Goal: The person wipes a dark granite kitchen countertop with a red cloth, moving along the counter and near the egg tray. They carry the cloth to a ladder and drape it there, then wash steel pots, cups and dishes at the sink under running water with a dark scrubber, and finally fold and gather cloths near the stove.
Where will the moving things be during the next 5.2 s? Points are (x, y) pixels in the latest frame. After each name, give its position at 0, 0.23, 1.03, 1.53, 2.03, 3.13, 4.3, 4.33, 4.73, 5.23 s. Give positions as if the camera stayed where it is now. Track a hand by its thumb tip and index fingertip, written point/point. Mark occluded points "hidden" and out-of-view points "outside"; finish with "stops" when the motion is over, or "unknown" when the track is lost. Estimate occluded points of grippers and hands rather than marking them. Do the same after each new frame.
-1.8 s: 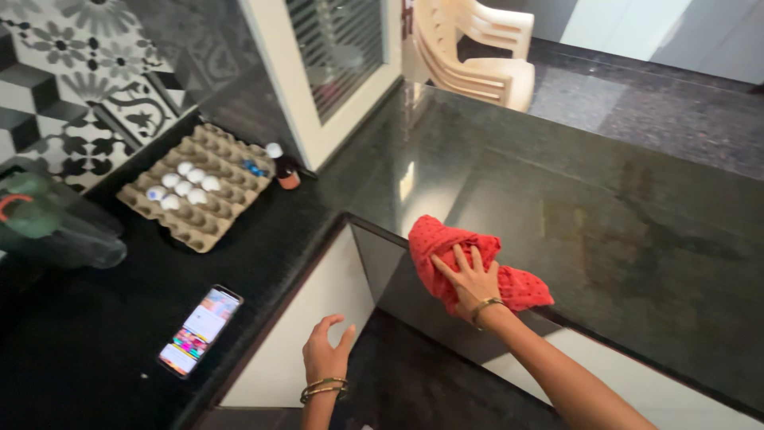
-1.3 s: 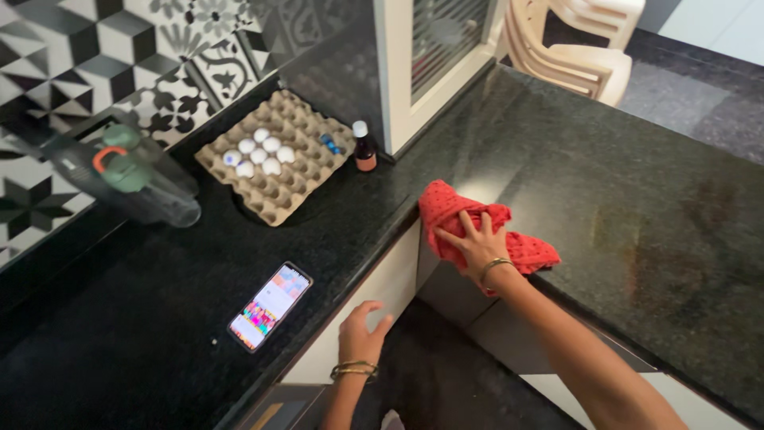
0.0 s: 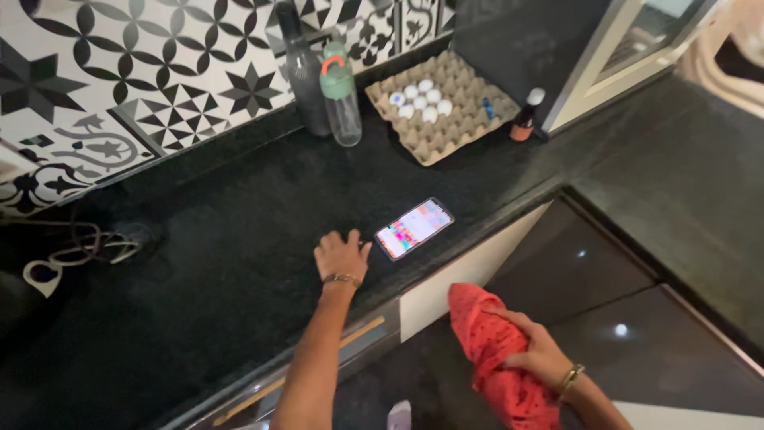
red dotted cloth: (499, 356) (495, 363) (491, 353) (556, 357) (366, 296) (483, 336) outside outside outside hidden
left hand: (367, 245)/(354, 238) (362, 244)/(364, 240) (362, 291)/(383, 298) (445, 369)/(458, 343) (350, 355)/(343, 347) (356, 369)/(354, 371) outside outside outside unknown
right hand: (506, 364)/(489, 312) (501, 374)/(490, 319) (498, 357)/(476, 306) (570, 358)/(545, 315) (378, 308)/(362, 251) (490, 341)/(471, 312) outside outside unknown

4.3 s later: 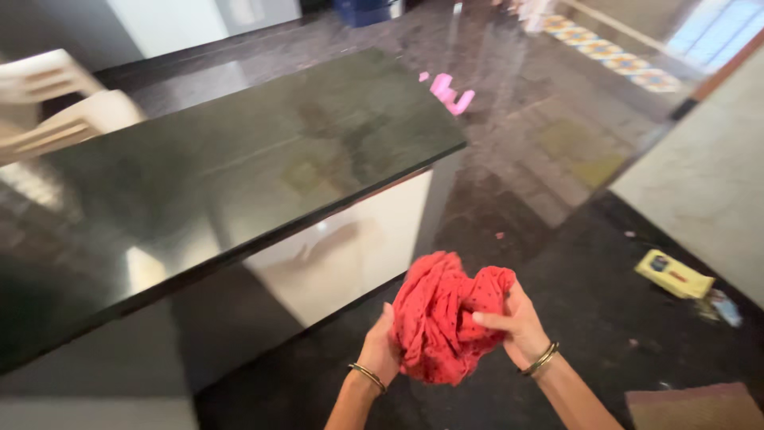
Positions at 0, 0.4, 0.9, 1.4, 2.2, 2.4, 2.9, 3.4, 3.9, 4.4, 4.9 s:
red dotted cloth: (446, 315) (553, 265) (622, 132) outside outside outside outside outside outside outside outside
left hand: (387, 302)/(422, 300) (510, 269)/(510, 256) (574, 129)/(575, 120) (577, 49)/(570, 43) outside outside outside outside outside outside outside
right hand: (476, 318)/(483, 273) (563, 228)/(578, 180) (650, 105)/(692, 68) outside outside outside outside outside outside outside outside

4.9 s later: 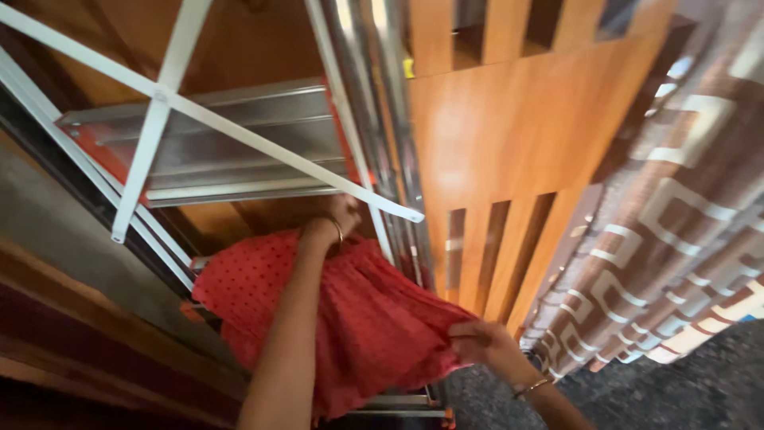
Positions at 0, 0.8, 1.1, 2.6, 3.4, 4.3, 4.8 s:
left hand: (362, 212)/(357, 205) outside outside unknown

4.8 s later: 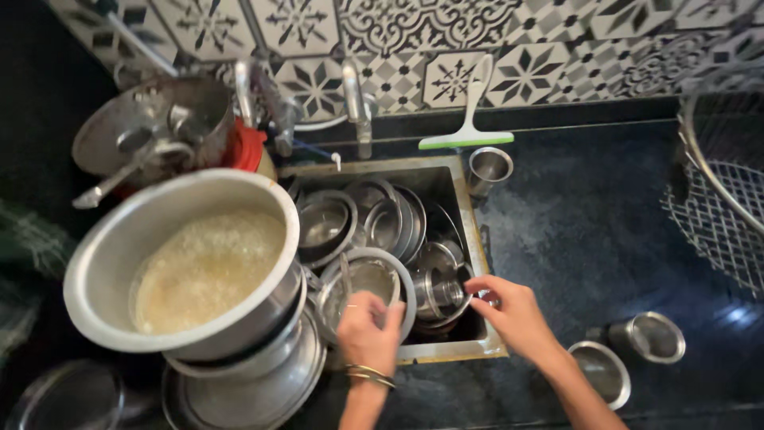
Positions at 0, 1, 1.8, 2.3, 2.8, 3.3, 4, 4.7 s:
dark green checked cloth: (24, 275) hidden (6, 272) outside (422, 102) (414, 180) (362, 247) (386, 219)
left hand: (399, 304)/(381, 311) (460, 266)/(448, 276) outside outside outside (435, 216)/(384, 167) (323, 247)/(319, 245) (351, 189)/(351, 195)
right hand: (472, 300)/(469, 285) (561, 262)/(558, 249) (234, 239)/(212, 217) (257, 194)/(240, 170) (444, 124)/(450, 123) (432, 166)/(422, 149) (357, 159)/(378, 166) (357, 172)/(350, 172)

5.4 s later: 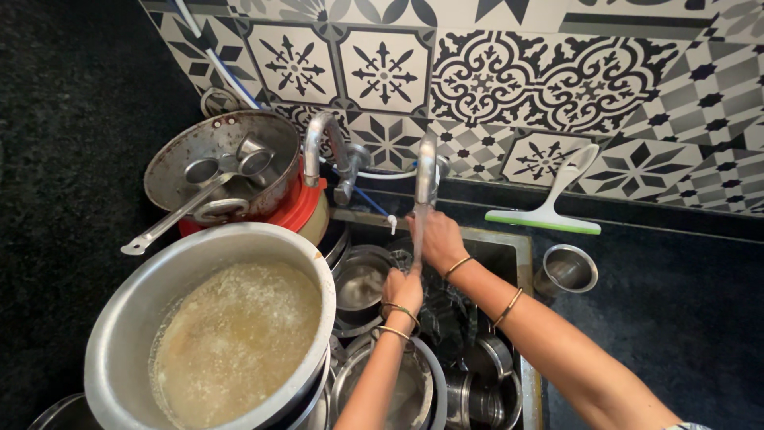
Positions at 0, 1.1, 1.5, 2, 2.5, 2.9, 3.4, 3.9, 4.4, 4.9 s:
dark green checked cloth: (439, 299) (434, 288) (442, 282) (425, 278) (442, 274) (425, 266) (421, 268) (417, 266) (414, 274) (434, 261)
left hand: (419, 262)/(402, 276) (419, 268)/(409, 260) (417, 230)/(422, 229) (404, 246)/(417, 268) (418, 220)/(419, 237) (423, 235)/(424, 232) (391, 230)/(397, 233) (402, 222)/(411, 229) (375, 251)/(387, 251) (422, 238)/(429, 236)
right hand: (408, 221)/(420, 228) (413, 219)/(419, 220) (451, 232)/(432, 236) (404, 226)/(410, 240) (467, 246)/(467, 257) (436, 252)/(429, 245) (427, 216)/(414, 226) (416, 234)/(415, 254) (391, 234)/(398, 214) (435, 273)/(455, 274)

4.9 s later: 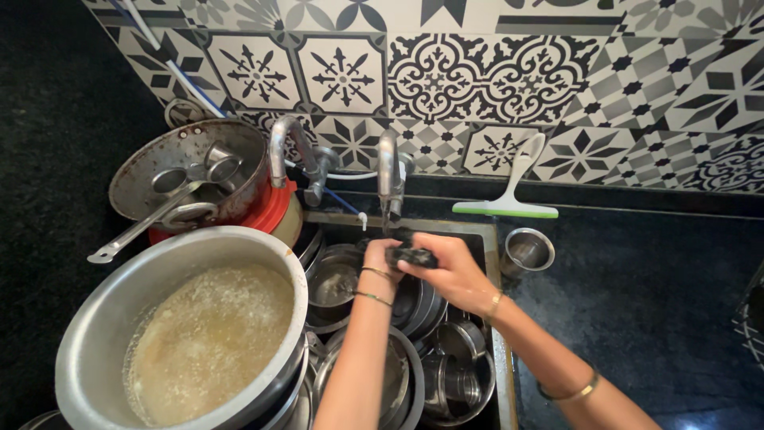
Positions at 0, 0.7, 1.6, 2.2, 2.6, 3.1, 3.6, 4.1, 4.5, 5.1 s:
dark green checked cloth: (406, 257) (395, 259) (378, 262) (385, 258) (402, 266) (416, 250) (398, 267) (400, 277) (391, 279) (396, 276)
left hand: (396, 236)/(402, 235) (367, 230)/(385, 237) (350, 254)/(355, 250) (353, 237)/(356, 237) (404, 243)/(366, 217) (390, 238)/(401, 237) (379, 240)/(376, 236) (380, 236)/(395, 234) (363, 236)/(398, 239) (375, 226)/(384, 234)
right hand: (403, 265)/(422, 265) (415, 222)/(391, 228) (371, 235)/(382, 220) (423, 253)/(416, 246) (414, 251)/(410, 234) (435, 216)/(432, 218) (399, 240)/(397, 232) (378, 221)/(388, 236) (360, 232)/(376, 228) (406, 234)/(389, 245)

